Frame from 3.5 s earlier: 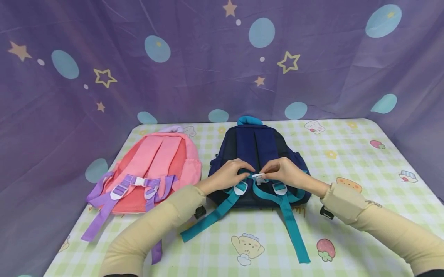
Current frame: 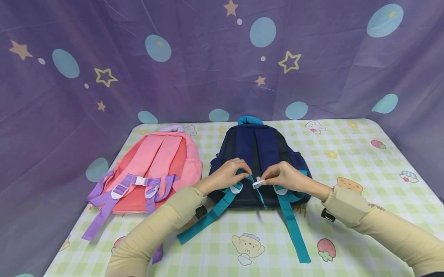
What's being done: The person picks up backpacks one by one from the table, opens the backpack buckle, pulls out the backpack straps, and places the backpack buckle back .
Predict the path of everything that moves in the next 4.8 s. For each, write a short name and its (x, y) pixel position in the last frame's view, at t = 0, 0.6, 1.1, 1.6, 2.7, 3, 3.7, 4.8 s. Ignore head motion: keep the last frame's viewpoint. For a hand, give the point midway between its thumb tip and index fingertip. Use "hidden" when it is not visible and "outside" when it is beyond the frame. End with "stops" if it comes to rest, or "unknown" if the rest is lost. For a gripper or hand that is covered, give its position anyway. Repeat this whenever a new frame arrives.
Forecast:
left hand: (245, 175) (241, 169) (240, 168) (240, 168) (240, 169) (241, 169) (245, 172) (228, 185)
right hand: (256, 183) (257, 185) (258, 187) (259, 188) (262, 191) (263, 192) (266, 189) (279, 185)

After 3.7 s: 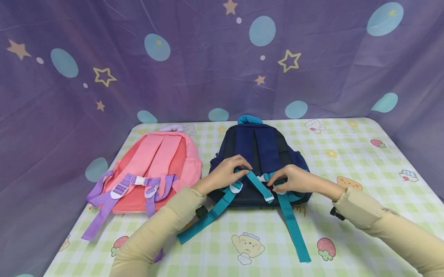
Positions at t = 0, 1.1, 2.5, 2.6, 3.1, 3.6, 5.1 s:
navy backpack with teal straps: (259, 162) (259, 162) (258, 163) (258, 163) (263, 162) (273, 160) (301, 158)
left hand: (245, 171) (228, 185) (222, 195) (222, 195) (227, 194) (238, 191) (269, 187)
right hand: (266, 188) (278, 184) (280, 194) (280, 194) (285, 193) (295, 192) (327, 187)

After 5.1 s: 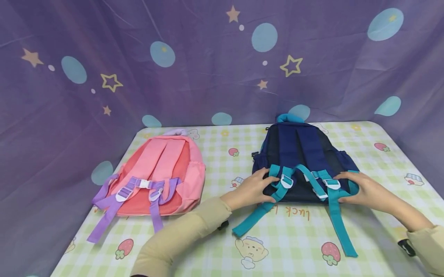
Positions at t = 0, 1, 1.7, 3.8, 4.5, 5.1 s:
navy backpack with teal straps: (304, 162) (325, 161) (340, 161) (352, 160) stops
left hand: (272, 191) (296, 191) (311, 192) (318, 189) (282, 178) (245, 171)
right hand: (331, 191) (358, 191) (375, 193) (388, 186) (325, 173) (280, 171)

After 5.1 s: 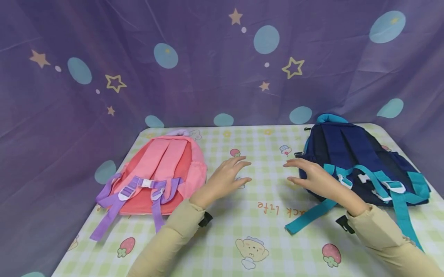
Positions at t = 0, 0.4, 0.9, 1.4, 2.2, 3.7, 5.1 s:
pink backpack with purple straps: (160, 173) (160, 173) (160, 173) (160, 173) (160, 173) (161, 173) (172, 172)
left hand: (246, 172) (218, 171) (191, 171) (164, 173) (132, 183) (119, 196) (131, 195)
right hand: (281, 172) (259, 176) (237, 179) (219, 181) (198, 185) (182, 197) (194, 197)

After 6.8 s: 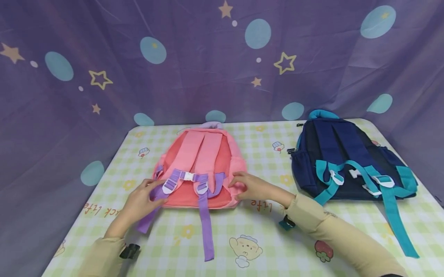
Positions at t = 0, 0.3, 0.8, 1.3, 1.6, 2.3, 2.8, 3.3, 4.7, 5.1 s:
pink backpack with purple straps: (199, 167) (207, 166) (220, 166) (230, 165) (234, 165) (244, 166) stops
left hand: (161, 190) (169, 190) (181, 190) (192, 192) (197, 193) (208, 196) (202, 190) (216, 182) (228, 175) (227, 175)
right hand: (228, 193) (236, 193) (249, 193) (261, 192) (266, 191) (278, 192) (278, 183) (261, 178) (235, 175) (233, 175)

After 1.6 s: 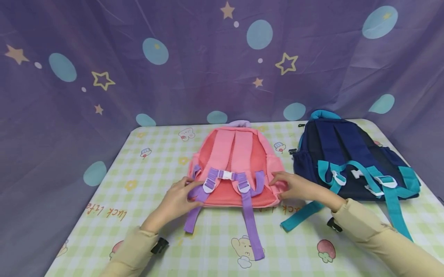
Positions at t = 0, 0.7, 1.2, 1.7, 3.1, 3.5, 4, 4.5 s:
pink backpack with purple straps: (236, 165) (245, 166) stops
left hand: (199, 193) (210, 196) (204, 190) (218, 182) (230, 175) (229, 175) (231, 172) (232, 170)
right hand: (268, 192) (280, 192) (280, 183) (263, 179) (236, 176) stops

